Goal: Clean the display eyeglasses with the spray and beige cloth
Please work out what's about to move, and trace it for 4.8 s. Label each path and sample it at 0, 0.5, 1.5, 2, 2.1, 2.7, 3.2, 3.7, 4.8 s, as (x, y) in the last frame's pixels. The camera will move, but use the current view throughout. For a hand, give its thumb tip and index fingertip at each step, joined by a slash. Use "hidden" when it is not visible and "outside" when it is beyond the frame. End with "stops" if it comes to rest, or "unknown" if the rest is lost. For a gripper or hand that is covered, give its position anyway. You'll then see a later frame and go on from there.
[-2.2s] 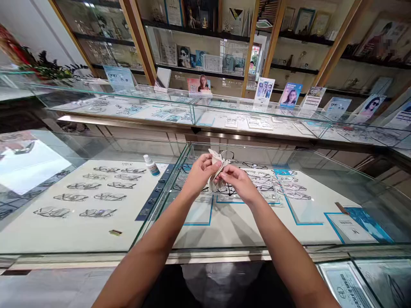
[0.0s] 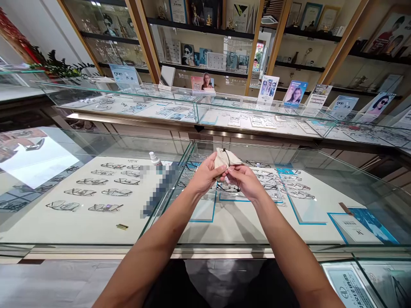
beige cleaning cloth: (224, 159) (222, 163) (220, 163) (229, 176) (231, 179) (232, 179) (234, 179) (228, 184) (225, 184)
black half-rim eyeglasses: (227, 173) (226, 173) (226, 175) (242, 160) (241, 159) (240, 159) (240, 159) (236, 161) (235, 161)
left hand: (229, 166)/(227, 157) (221, 158)/(227, 161) (219, 153)/(228, 163) (228, 160)/(236, 161) (231, 164)/(240, 166) (236, 166)/(234, 169) (240, 174)/(244, 168) (232, 165)/(239, 165) (229, 161)/(236, 163)
right hand: (227, 169)/(224, 174) (225, 171)/(223, 175) (222, 171)/(219, 176) (243, 160)/(240, 162) (240, 160)/(237, 161) (240, 159)/(238, 162) (240, 159)/(238, 162) (236, 161)/(234, 164) (234, 163)/(233, 166)

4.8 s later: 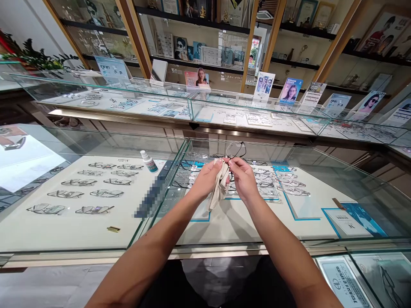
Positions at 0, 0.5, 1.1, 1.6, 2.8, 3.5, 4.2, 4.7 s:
beige cleaning cloth: (220, 183) (221, 181) (221, 178) (221, 179) (232, 216) stops
black half-rim eyeglasses: (231, 160) (230, 160) (229, 160) (250, 154) (226, 158) (226, 163) (232, 105) (229, 102)
left hand: (224, 160)/(232, 162) (225, 160)/(231, 161) (227, 162)/(231, 161) (225, 160)/(225, 172) (220, 166)/(217, 159) (230, 170)/(219, 152) (222, 119)/(192, 96) (217, 115)/(187, 87)
right hand: (230, 161)/(229, 164) (229, 162)/(227, 164) (229, 162)/(227, 164) (254, 152)/(252, 152) (244, 157)/(241, 160) (238, 164)/(236, 170) (248, 124)/(269, 98) (249, 122)/(271, 101)

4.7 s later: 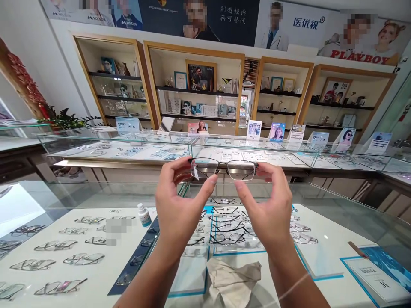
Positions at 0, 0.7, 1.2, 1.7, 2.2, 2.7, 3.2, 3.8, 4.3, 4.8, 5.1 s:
left hand: (214, 177)/(192, 160) (220, 178)/(197, 160) (224, 179)/(198, 160) (223, 178)/(199, 161) (222, 176)/(197, 159) (220, 174)/(200, 156) (223, 176)/(201, 157) (223, 176)/(199, 159) (223, 176)/(202, 158) (222, 173)/(202, 153) (221, 173)/(203, 153)
right hand: (239, 182)/(255, 164) (237, 180)/(254, 168) (236, 179)/(255, 169) (239, 179)/(256, 169) (243, 174)/(254, 165) (260, 169)/(255, 166) (262, 169)/(258, 167) (261, 166)/(254, 165) (261, 166)/(254, 167) (258, 167)/(253, 165) (257, 167)/(252, 165)

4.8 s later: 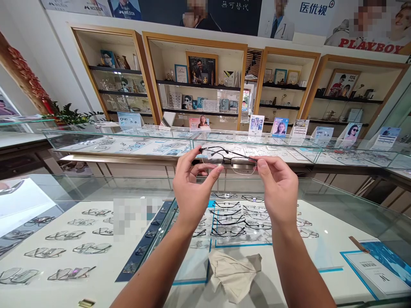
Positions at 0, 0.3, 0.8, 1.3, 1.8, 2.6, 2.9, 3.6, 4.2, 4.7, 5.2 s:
black half-rim eyeglasses: (228, 162) (227, 162) (228, 160) (228, 161) (227, 165) (227, 166) (226, 166) (227, 168) (229, 162) (244, 173) (275, 221)
left hand: (222, 167)/(202, 146) (222, 167)/(203, 146) (222, 167)/(204, 147) (222, 168)/(203, 147) (230, 176)/(220, 155) (231, 180)/(220, 155) (232, 179)/(219, 154) (235, 179)/(220, 161) (236, 171)/(237, 175) (243, 179)/(240, 183) (269, 225)/(268, 231)
right hand: (260, 160)/(254, 159) (259, 160)/(254, 159) (260, 160)/(253, 160) (258, 161)/(253, 160) (243, 171)/(239, 174) (240, 173)/(238, 177) (239, 172)/(238, 178) (240, 175)/(239, 182) (237, 170)/(233, 171) (270, 168)/(282, 185) (290, 182)/(298, 194)

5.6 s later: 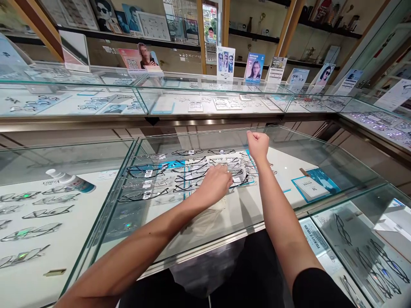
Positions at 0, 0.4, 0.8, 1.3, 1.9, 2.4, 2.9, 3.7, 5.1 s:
black half-rim eyeglasses: (236, 175) (236, 176) (218, 154) (215, 156) (217, 156) (235, 176) (237, 180) (232, 183) (232, 183)
left hand: (231, 180)/(229, 184) (229, 181)/(228, 184) (217, 150)/(216, 154) (215, 154)/(212, 158) (215, 156)/(212, 159) (227, 179)/(227, 183) (232, 180)/(232, 184) (232, 180)/(229, 180) (96, 125)/(122, 119)
right hand: (249, 132)/(258, 142) (247, 133)/(256, 143) (235, 135)/(232, 132) (221, 147)/(220, 136) (224, 145)/(224, 135) (252, 128)/(246, 131) (249, 128)/(245, 132) (247, 127)/(243, 133) unknown

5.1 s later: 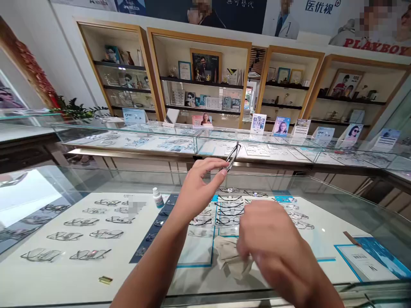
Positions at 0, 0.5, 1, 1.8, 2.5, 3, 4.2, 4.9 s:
thin dark-framed eyeglasses: (232, 158) (234, 158) (228, 158) (232, 166) (228, 163) (226, 162) (220, 159) (227, 162)
left hand: (226, 171)/(231, 168) (227, 171)/(232, 167) (221, 172)/(228, 164) (230, 168)/(230, 170) (225, 165)/(224, 170) (225, 163)/(222, 169) (222, 159)/(220, 163) (228, 164)/(226, 166)

